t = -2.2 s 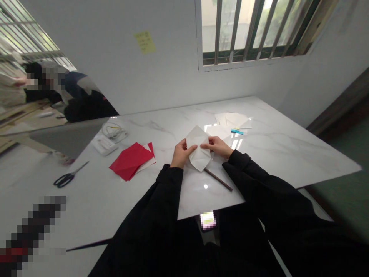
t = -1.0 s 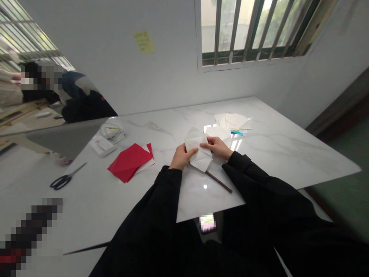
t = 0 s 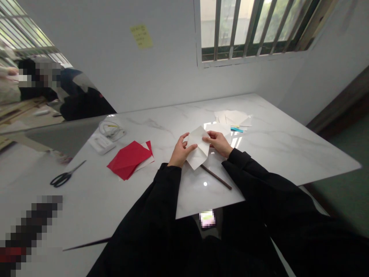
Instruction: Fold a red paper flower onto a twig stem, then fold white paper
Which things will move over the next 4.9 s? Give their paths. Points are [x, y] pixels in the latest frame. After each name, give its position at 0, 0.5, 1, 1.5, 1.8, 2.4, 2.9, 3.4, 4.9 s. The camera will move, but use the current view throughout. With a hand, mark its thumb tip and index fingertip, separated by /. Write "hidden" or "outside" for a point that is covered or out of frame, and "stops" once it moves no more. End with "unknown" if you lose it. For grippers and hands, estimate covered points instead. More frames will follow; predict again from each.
left hand: [199, 146]/[190, 134] [193, 139]/[192, 138] [190, 141]/[187, 136] [189, 139]/[185, 137] [188, 138]/[184, 137] [194, 139]/[188, 135] [194, 142]/[190, 139] [195, 142]/[192, 133] [197, 145]/[194, 136]

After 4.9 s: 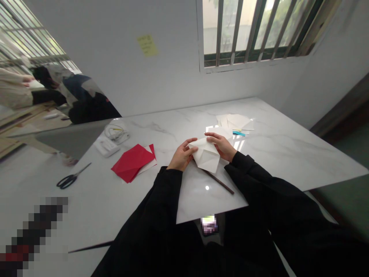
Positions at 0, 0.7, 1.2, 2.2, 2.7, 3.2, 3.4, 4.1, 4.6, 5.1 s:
white paper sheet: [205, 155] [202, 156] [202, 150] [200, 151] [201, 151] [202, 153] [203, 155] [201, 155] [202, 155] [206, 144]
left hand: [199, 148]/[197, 139] [198, 146]/[194, 139] [198, 145]/[193, 138] [197, 145]/[189, 135] [199, 147]/[193, 137] [198, 145]/[193, 138] [196, 145]/[195, 144] [200, 148]/[194, 137] [200, 148]/[194, 135] [200, 154]/[200, 135]
right hand: [206, 139]/[205, 135] [201, 147]/[200, 141] unknown

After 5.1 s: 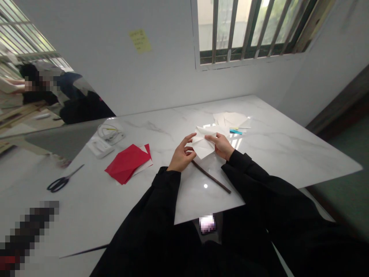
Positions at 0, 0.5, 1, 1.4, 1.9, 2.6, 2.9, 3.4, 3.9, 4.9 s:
left hand: [197, 154]/[196, 134] [204, 151]/[201, 152] [202, 153]/[199, 149] [201, 150]/[198, 149] [204, 150]/[199, 153] [203, 149]/[201, 149] [205, 151]/[203, 152] [199, 148]/[197, 147] [200, 146]/[196, 139] [199, 143]/[194, 136]
right hand: [204, 136]/[205, 134] [202, 140]/[203, 138] [202, 140]/[203, 137] [203, 139]/[203, 136] [202, 141]/[201, 139] [203, 141]/[202, 138] [203, 140]/[202, 137] [201, 143]/[201, 139] stops

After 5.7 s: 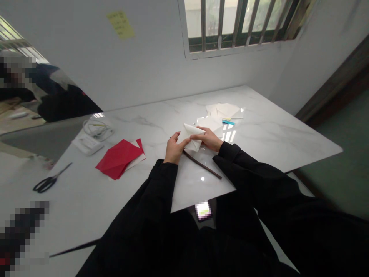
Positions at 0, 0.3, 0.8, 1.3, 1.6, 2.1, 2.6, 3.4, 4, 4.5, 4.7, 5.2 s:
right hand: [190, 138]/[190, 132] [190, 137]/[191, 132] [196, 123]/[191, 131] [191, 134]/[191, 132] [191, 136]/[191, 133] stops

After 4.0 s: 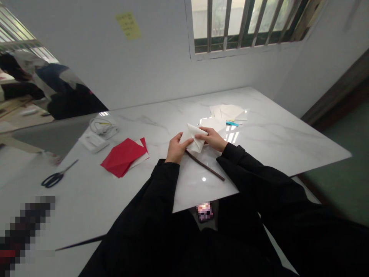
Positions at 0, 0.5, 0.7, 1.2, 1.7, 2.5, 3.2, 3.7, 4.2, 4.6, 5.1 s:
left hand: [194, 139]/[191, 134] [192, 138]/[188, 131] [193, 138]/[188, 132] [192, 137]/[188, 132] [191, 136]/[186, 132] [194, 139]/[188, 134] [196, 139]/[191, 135] [193, 134]/[189, 136] [193, 134]/[186, 142] [193, 134]/[190, 138] [191, 131]/[184, 143]
right hand: [194, 136]/[194, 134] [195, 136]/[194, 131] [195, 137]/[194, 132] [195, 138]/[193, 131] [196, 138]/[195, 130] [195, 141]/[194, 133] [195, 142]/[193, 135] [194, 145]/[192, 138] [194, 145]/[192, 138] [195, 141]/[194, 134] [196, 138]/[195, 132]

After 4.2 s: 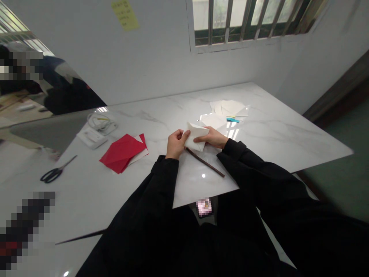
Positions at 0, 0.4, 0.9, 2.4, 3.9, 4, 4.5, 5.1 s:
white paper sheet: [196, 136] [197, 133] [197, 130] [193, 130] stops
left hand: [192, 130]/[185, 138] [192, 130]/[190, 134] [190, 127]/[183, 139] [195, 136]/[189, 133] [195, 136]/[189, 133] [195, 134]/[189, 133] [196, 135]/[190, 130] [196, 134]/[190, 127]
right hand: [193, 142]/[192, 134] [195, 137]/[194, 130] [195, 135]/[194, 128] [194, 136]/[194, 131] [194, 137]/[195, 129] [194, 136]/[195, 128] [194, 134]/[196, 129] [193, 133]/[195, 129]

